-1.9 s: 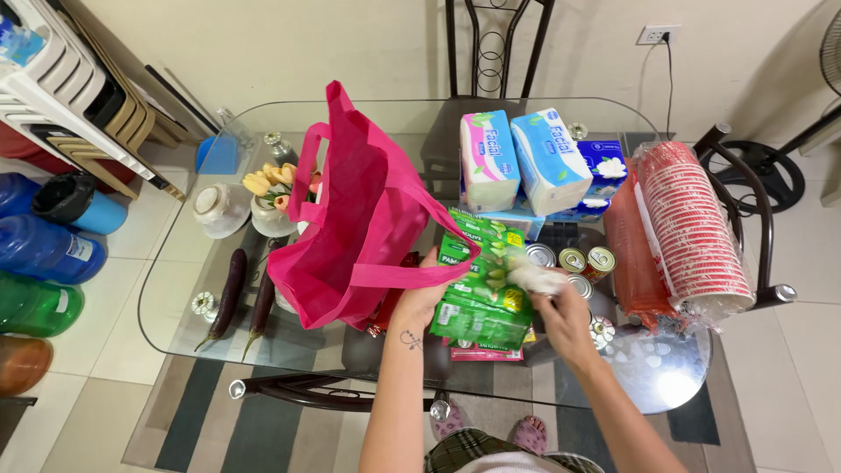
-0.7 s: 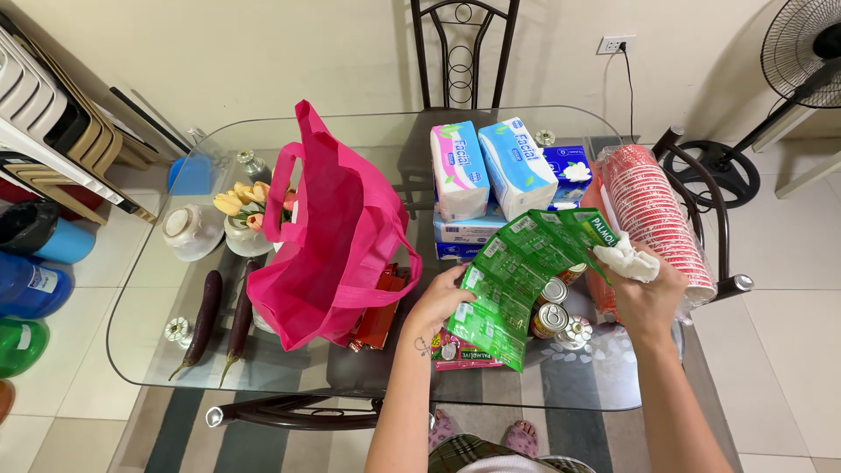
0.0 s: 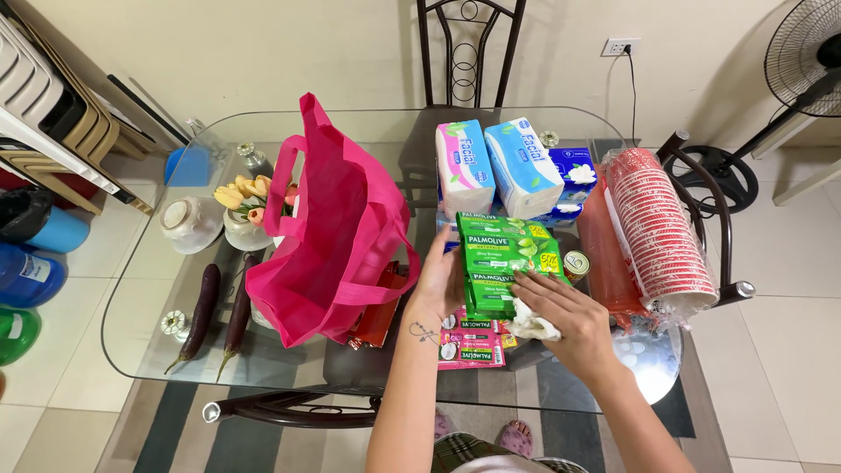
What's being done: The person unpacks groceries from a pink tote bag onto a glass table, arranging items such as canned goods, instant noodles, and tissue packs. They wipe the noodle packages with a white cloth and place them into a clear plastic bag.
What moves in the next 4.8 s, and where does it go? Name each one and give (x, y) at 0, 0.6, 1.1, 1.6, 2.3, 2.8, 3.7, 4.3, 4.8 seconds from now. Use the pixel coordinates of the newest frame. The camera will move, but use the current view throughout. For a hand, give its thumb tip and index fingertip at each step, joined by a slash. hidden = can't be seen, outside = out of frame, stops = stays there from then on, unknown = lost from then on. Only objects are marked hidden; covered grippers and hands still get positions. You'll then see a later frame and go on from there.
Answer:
green Palmolive sachet strip: (506, 265) (477, 303) (452, 308) (413, 283) (486, 335) stops
white wiping cloth: (531, 322) (537, 297) (486, 323) (483, 315) (502, 310) (549, 284) (542, 314) (533, 332) (609, 337)
red and yellow Ginisa sachet strip: (507, 336) (507, 336) (507, 336) (507, 336) (475, 286) (487, 285) (501, 238) (520, 251) (562, 285)
clear plastic bag: hidden hidden (482, 269) (482, 269) (480, 290) (485, 284) (469, 232) (473, 247) (456, 235)
pink Palmolive sachet strip: (470, 343) (470, 343) (455, 302) (443, 269) (438, 276) stops
left hand: (448, 231)/(489, 243) (458, 305)/(465, 281) (448, 310)/(432, 313) (441, 300)/(420, 270) (472, 306)/(469, 314) (480, 275)/(500, 284) (458, 231)/(477, 216) (399, 206)/(426, 190) (402, 196)/(423, 199)
right hand: (529, 321)/(516, 285) (518, 311)/(522, 292) (494, 332)/(498, 312) (487, 328)/(485, 306) (497, 320)/(500, 307) (543, 302)/(564, 265) (553, 287)/(533, 289) (522, 305)/(515, 290) (612, 313)/(603, 288)

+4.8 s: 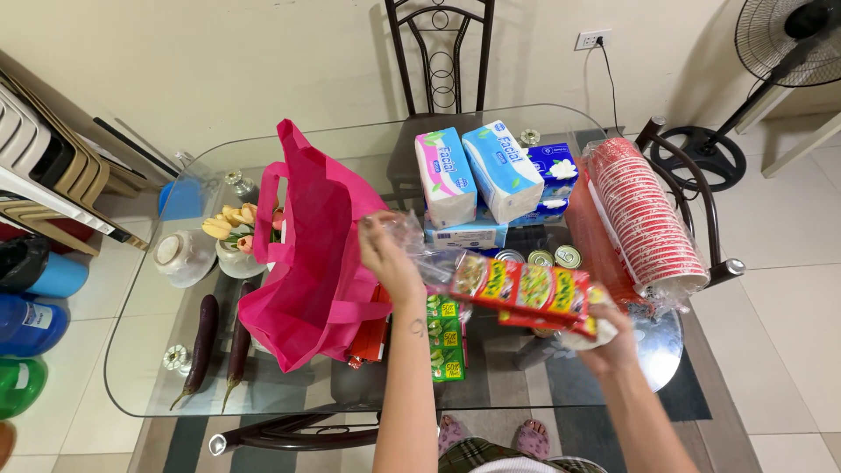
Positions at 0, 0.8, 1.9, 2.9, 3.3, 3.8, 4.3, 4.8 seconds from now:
white wiping cloth: (591, 334) (612, 316) (578, 283) (533, 304) (563, 276) (526, 222) (504, 224) (465, 236)
red and yellow Ginisa sachet strip: (526, 292) (503, 274) (514, 296) (498, 297) (483, 273) (507, 288) (501, 291) (480, 275)
clear plastic bag: (420, 252) (405, 277) (412, 327) stops
left hand: (368, 219)/(390, 218) (430, 250)/(450, 247) (514, 312)/(511, 248) (482, 259)/(491, 232) (462, 211)/(501, 221) (470, 211)/(524, 198) (471, 209)/(519, 196) (439, 202)/(467, 172)
right hand: (591, 309)/(581, 285) (592, 294)/(592, 279) (540, 313)/(539, 256) (498, 300)/(515, 297) (534, 280)/(538, 252) (518, 249)/(509, 223) (516, 260)/(492, 239) (498, 269)/(473, 244)

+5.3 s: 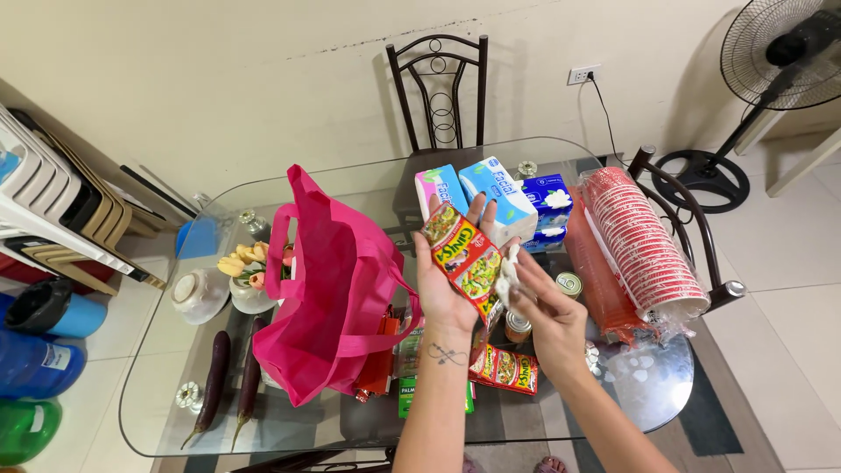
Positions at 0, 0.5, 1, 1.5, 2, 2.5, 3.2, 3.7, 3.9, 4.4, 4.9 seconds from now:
white wiping cloth: (509, 277) (465, 282) (498, 246) (468, 281) (509, 286) (538, 313) (525, 248) (498, 292) (494, 274) (489, 287) (520, 244)
red and yellow Ginisa sachet strip: (473, 269) (478, 266) (482, 263) (464, 242) (456, 262) (485, 287) (507, 309) (470, 284) (506, 365) (461, 280) (486, 302)
left hand: (416, 232)/(440, 194) (423, 251)/(482, 215) (452, 254)/(503, 234) (432, 244)/(480, 218) (406, 247)/(455, 219) (424, 254)/(476, 235) (485, 276)/(507, 257) (432, 255)/(464, 228) (456, 258)/(506, 241) (417, 253)/(472, 237) (465, 279)/(475, 251)
right hand: (516, 300)/(515, 268) (489, 301)/(472, 277) (508, 280)/(494, 251) (493, 305)/(472, 283) (522, 309)/(509, 283) (523, 309)/(520, 278) (518, 260)/(534, 246) (511, 319)/(496, 300) (504, 305)/(491, 290) (499, 309)/(481, 292) (532, 263)/(529, 237)

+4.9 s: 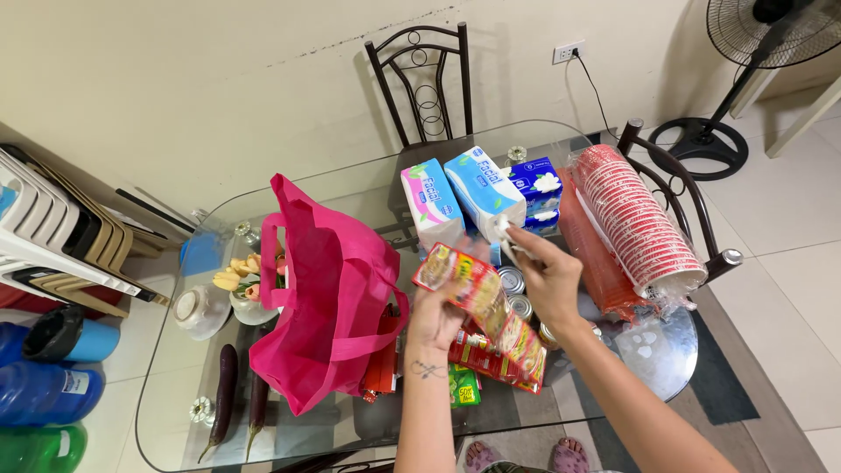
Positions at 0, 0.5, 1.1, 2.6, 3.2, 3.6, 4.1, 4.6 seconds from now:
white wiping cloth: (503, 234) (484, 272) (489, 280) (493, 284) (472, 282) (484, 281) (484, 283) (486, 270)
red and yellow Ginisa sachet strip: (476, 296) (503, 358) (457, 275) (484, 283) (487, 280) (484, 291) (477, 303) (473, 303)
left hand: (452, 274)/(461, 245) (438, 260)/(495, 243) (409, 260)/(467, 233) (446, 279)/(481, 260) (436, 281)/(469, 256) (440, 288)/(472, 260) (432, 289)/(475, 257) (434, 279)/(482, 247)
right hand: (517, 252)/(512, 227) (492, 298)/(474, 283) (497, 306)/(475, 290) (505, 310)/(487, 291) (489, 307)/(470, 296) (501, 310)/(481, 291) (501, 314)/(485, 288) (503, 304)/(482, 282)

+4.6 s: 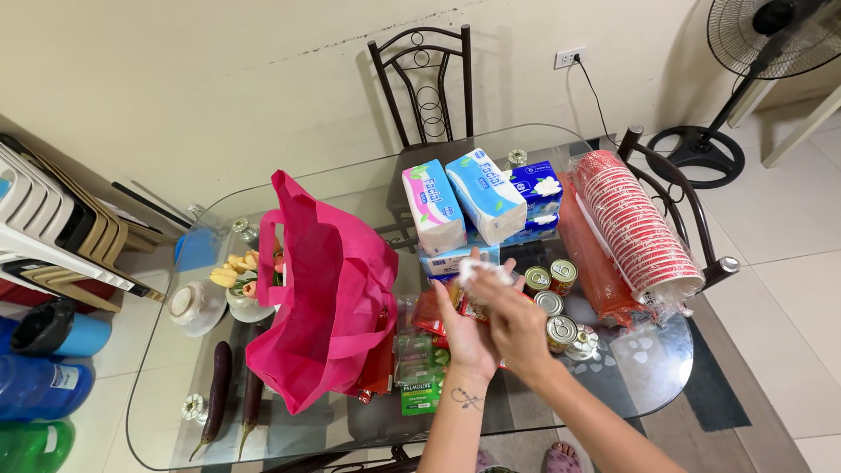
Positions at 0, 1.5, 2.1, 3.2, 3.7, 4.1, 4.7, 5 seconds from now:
white wiping cloth: (481, 272) (466, 283) (452, 310) (508, 318) (485, 269) (453, 320) (464, 276) (478, 267)
red and yellow Ginisa sachet strip: (468, 305) (454, 306) (452, 289) (470, 322) (479, 334) (474, 338) (489, 345) (487, 327)
left hand: (429, 281)/(476, 249) (413, 279)/(459, 249) (399, 270)/(464, 238) (382, 252)/(462, 238) (422, 279)/(466, 266) (379, 271)/(471, 257) (415, 260)/(484, 256) (412, 279)/(478, 262)
right hand: (497, 306)/(476, 284) (480, 311)/(476, 281) (486, 325)/(463, 304) (498, 320)/(496, 294) (496, 275)/(493, 258) (485, 329)/(462, 322) (488, 288)/(469, 278) (500, 281)/(484, 267)

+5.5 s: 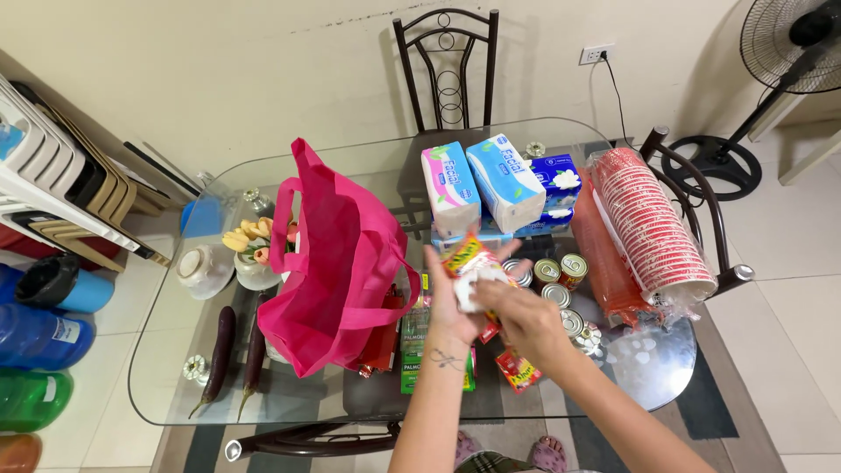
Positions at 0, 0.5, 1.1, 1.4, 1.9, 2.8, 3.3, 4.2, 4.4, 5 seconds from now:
white wiping cloth: (477, 289) (498, 269) (536, 261) (479, 317) (485, 299) (519, 287) (481, 298) (507, 287) (513, 269) (495, 266)
red and yellow Ginisa sachet strip: (476, 273) (488, 303) (478, 287) (474, 287) (484, 275) (477, 289) (488, 274) (483, 282) (487, 290) (491, 315)
left hand: (422, 251)/(477, 231) (429, 243)/(484, 220) (411, 245)/(474, 229) (425, 258)/(491, 239) (435, 244)/(515, 230) (428, 244)/(474, 234) (416, 249)/(503, 231) (440, 251)/(477, 237) (481, 274)/(489, 252) (455, 270)/(483, 254)
right hand: (503, 304)/(483, 288) (515, 296)/(498, 283) (549, 289)/(540, 267) (503, 332)/(485, 317) (512, 319)/(488, 305) (534, 289)/(526, 270) (506, 316)/(484, 296) (533, 307)/(513, 279) (539, 291)/(526, 259) (521, 289)/(498, 265)

